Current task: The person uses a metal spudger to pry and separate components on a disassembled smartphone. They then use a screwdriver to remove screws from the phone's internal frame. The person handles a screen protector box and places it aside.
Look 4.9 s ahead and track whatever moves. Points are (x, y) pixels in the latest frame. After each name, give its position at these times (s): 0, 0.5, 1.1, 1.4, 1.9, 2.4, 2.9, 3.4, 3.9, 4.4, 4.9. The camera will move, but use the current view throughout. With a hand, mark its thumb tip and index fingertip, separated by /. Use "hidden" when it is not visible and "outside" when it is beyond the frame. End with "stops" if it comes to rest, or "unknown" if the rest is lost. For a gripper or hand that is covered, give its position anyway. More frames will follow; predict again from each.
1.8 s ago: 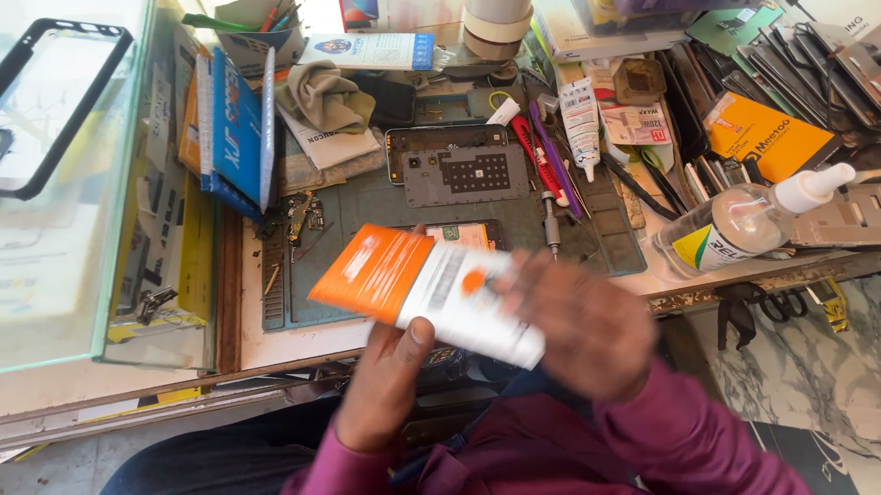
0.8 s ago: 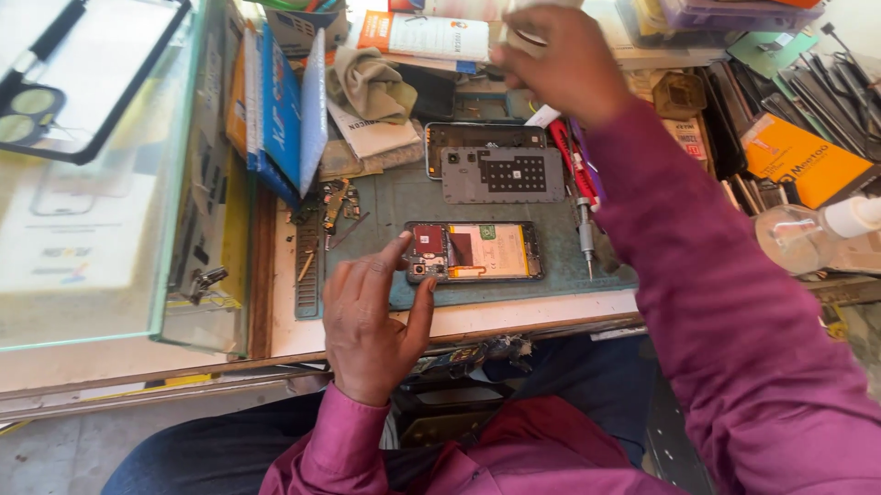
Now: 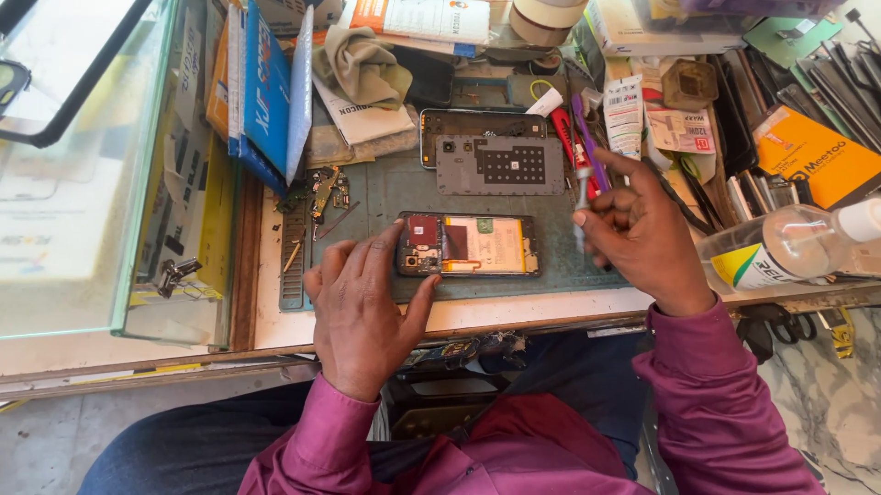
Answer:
grey precision screwdriver: (581, 209) (502, 219) (485, 239) (472, 243) (463, 251) (450, 242) (452, 241) (455, 240) (450, 239) (449, 237) (447, 245)
left hand: (433, 282)/(398, 221) (428, 284)/(401, 219) (431, 286)/(402, 220) (430, 287)/(402, 224) (428, 287)/(404, 234) (429, 288)/(405, 239) (406, 282)/(396, 267) stops
right hand: (576, 218)/(596, 155) (505, 243)/(543, 172) (491, 264)/(523, 205) (477, 270)/(501, 210) (465, 275)/(490, 224) (456, 266)/(467, 213) (481, 253)/(471, 210) (492, 244)/(477, 199) (494, 250)/(471, 200) (492, 248)/(468, 197) (495, 245)/(463, 206)

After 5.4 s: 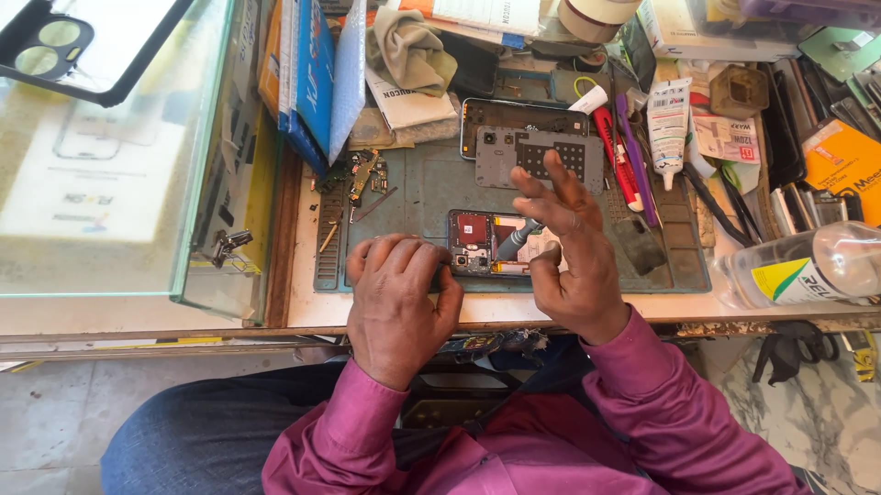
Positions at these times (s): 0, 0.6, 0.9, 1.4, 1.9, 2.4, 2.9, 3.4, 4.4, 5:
grey precision screwdriver: (516, 241) (523, 237) (519, 242) (529, 236) (644, 184) (642, 171) (622, 165) (533, 244) (509, 261) (508, 257)
left hand: (446, 272)/(443, 257) (447, 275)/(446, 257) (445, 280)/(447, 251) (446, 286)/(452, 232) (474, 290)/(471, 204) (476, 288)/(481, 194) (467, 293)/(473, 200) (467, 298)/(460, 192) (465, 297)/(448, 219) (461, 298)/(447, 239)
right hand: (534, 246)/(519, 200) (532, 252)/(523, 203) (532, 254)/(511, 207) (523, 258)/(535, 186) (621, 196)/(651, 165) (631, 171)/(646, 157) (611, 167)/(622, 151) (517, 265)/(544, 206) (497, 277)/(491, 241) (527, 265)/(492, 217)

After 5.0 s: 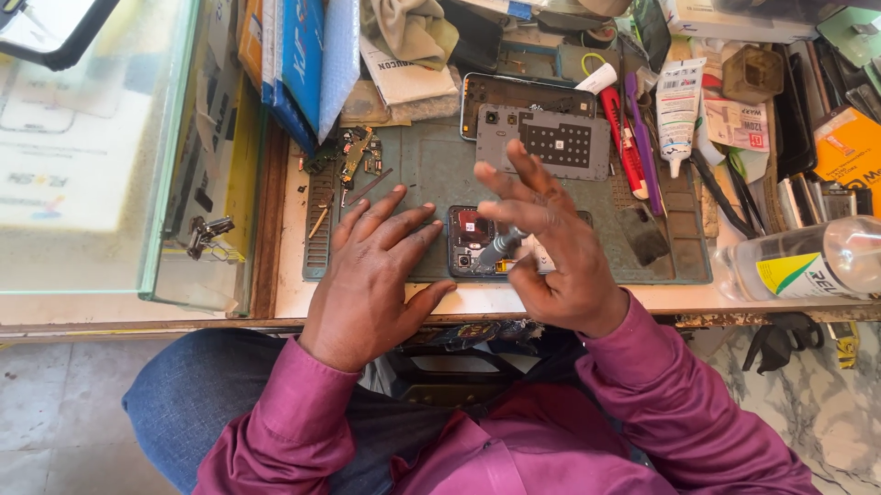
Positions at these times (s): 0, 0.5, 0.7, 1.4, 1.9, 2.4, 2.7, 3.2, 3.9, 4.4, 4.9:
grey precision screwdriver: (501, 246) (498, 246) (500, 243) (498, 246) (497, 244) (500, 239) (498, 244) (505, 237) (509, 232) (515, 229) (609, 138)
right hand: (519, 254)/(486, 204) (509, 255)/(486, 206) (521, 248)/(490, 194) (519, 253)/(484, 205) (507, 255)/(484, 208) (506, 252)/(485, 199) (520, 247)/(485, 197) (503, 257)/(514, 172) (500, 253)/(512, 172) (503, 251)/(523, 175) (589, 139)/(605, 128)

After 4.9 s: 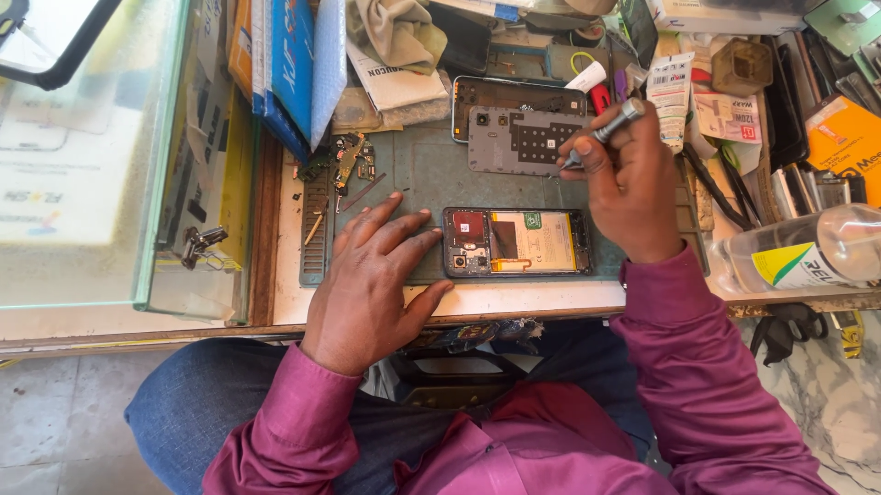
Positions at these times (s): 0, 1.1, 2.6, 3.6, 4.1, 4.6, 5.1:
grey precision screwdriver: (600, 135) (482, 230) (471, 239) (471, 238) (478, 231) (583, 138) (605, 132)
right hand: (581, 137)/(597, 125) (468, 249)/(476, 182) (498, 236)/(458, 193) (495, 244)/(460, 193) (476, 252)/(479, 171) (557, 157)/(584, 111) (588, 134)/(601, 121)

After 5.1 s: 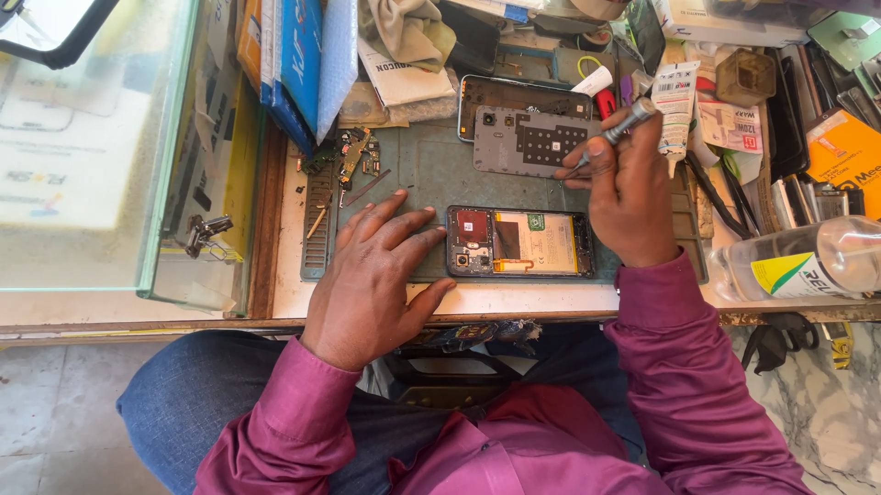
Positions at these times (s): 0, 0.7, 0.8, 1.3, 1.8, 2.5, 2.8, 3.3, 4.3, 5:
grey precision screwdriver: (610, 136) (482, 210) (484, 210) (476, 217) (474, 212) (478, 212) (476, 214) (476, 216) (599, 133) (555, 180)
right hand: (594, 137)/(606, 125) (468, 230)/(478, 166) (468, 229)/(480, 167) (472, 237)/(457, 176) (491, 225)/(461, 163) (501, 219)/(460, 157) (493, 230)/(460, 167) (487, 227)/(463, 166) (577, 138)/(591, 121) (534, 206)/(571, 131)

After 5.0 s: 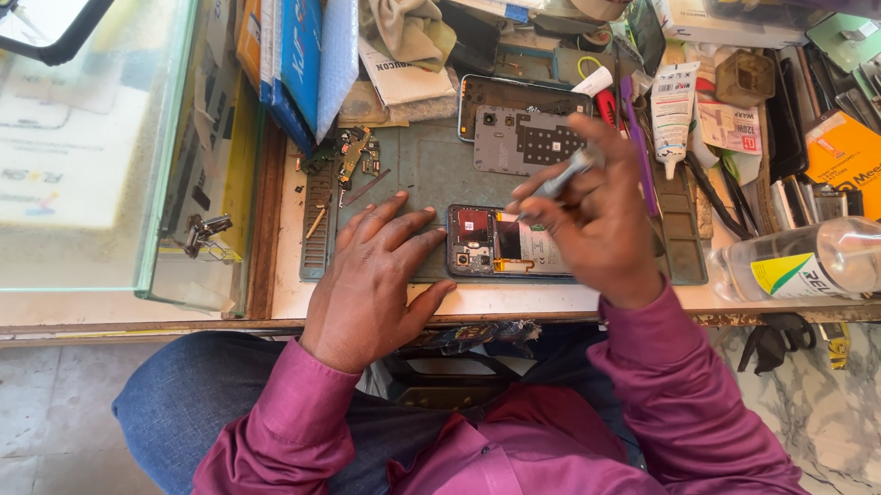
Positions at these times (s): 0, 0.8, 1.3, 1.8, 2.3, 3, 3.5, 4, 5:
grey precision screwdriver: (556, 182) (522, 204) (522, 210) (527, 199) (529, 197) (525, 207) (554, 186) (608, 145) (527, 173)
right hand: (534, 208)/(573, 132) (501, 225)/(521, 161) (505, 228)/(508, 174) (529, 214)/(520, 152) (519, 212)/(520, 157) (550, 218)/(521, 158) (537, 207)/(570, 121) (588, 147)/(610, 134) (503, 188)/(522, 126)

